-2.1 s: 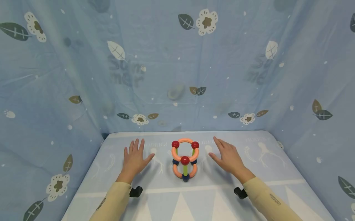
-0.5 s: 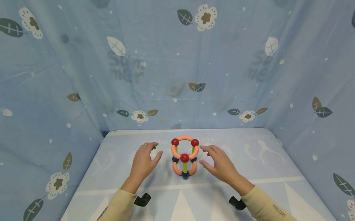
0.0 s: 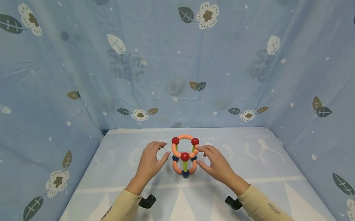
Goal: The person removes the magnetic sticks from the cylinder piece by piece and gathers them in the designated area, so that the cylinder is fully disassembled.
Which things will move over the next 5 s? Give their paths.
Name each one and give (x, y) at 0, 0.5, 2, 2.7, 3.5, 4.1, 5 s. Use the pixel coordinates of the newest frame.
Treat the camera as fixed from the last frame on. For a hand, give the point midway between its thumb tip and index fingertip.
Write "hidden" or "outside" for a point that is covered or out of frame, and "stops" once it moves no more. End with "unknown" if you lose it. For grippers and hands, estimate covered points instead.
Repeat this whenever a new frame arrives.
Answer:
left hand: (166, 149) (172, 151) (178, 157) stops
right hand: (194, 155) (190, 156) (181, 158) stops

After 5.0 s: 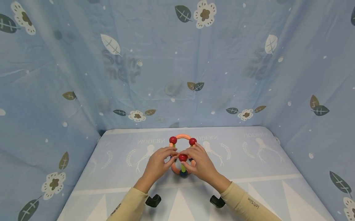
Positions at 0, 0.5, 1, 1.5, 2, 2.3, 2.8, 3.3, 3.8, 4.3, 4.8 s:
left hand: (176, 157) (176, 158) (176, 159) (175, 159) (176, 158) (176, 158) (177, 156) (179, 156) (182, 157) stops
right hand: (178, 159) (179, 160) (179, 160) (179, 160) (179, 159) (180, 159) (184, 157) (188, 157) stops

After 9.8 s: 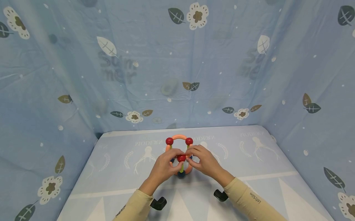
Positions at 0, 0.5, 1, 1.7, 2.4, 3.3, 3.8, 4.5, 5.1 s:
left hand: (182, 159) (181, 159) (181, 159) (181, 159) (182, 159) (182, 158) (181, 157) (180, 157) (172, 158)
right hand: (184, 159) (187, 157) (187, 158) (187, 158) (188, 160) (188, 162) (189, 161) (192, 160) (199, 154)

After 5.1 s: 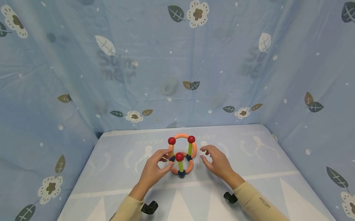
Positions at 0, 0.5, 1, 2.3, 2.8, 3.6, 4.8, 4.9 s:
left hand: (171, 158) (160, 161) (166, 170) (171, 168) (171, 167) (171, 166) (169, 163) (169, 163)
right hand: (199, 154) (199, 156) (194, 156) (189, 159) (190, 159) (190, 162) (189, 166) (189, 165)

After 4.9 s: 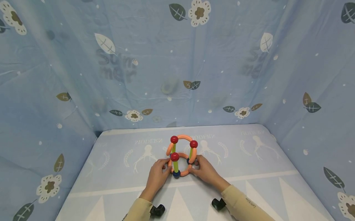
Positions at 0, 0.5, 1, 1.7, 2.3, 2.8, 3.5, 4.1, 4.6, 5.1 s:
magnetic stick-and-ball cylinder: (181, 156) (181, 156) (180, 156) (180, 156) (177, 157) (174, 157) stops
curved orange magnetic stick: (169, 149) (169, 149) (169, 148) (169, 147) (169, 145) (170, 143) stops
curved orange magnetic stick: (194, 155) (193, 155) (194, 155) (191, 158) (185, 162) (177, 164) (169, 163) stops
left hand: (169, 163) (169, 167) (172, 169) (168, 169) (161, 168) (158, 165) (157, 162) stops
right hand: (189, 165) (189, 163) (186, 161) (186, 166) (184, 170) (182, 175) (178, 179) (183, 160) (179, 157) (179, 158)

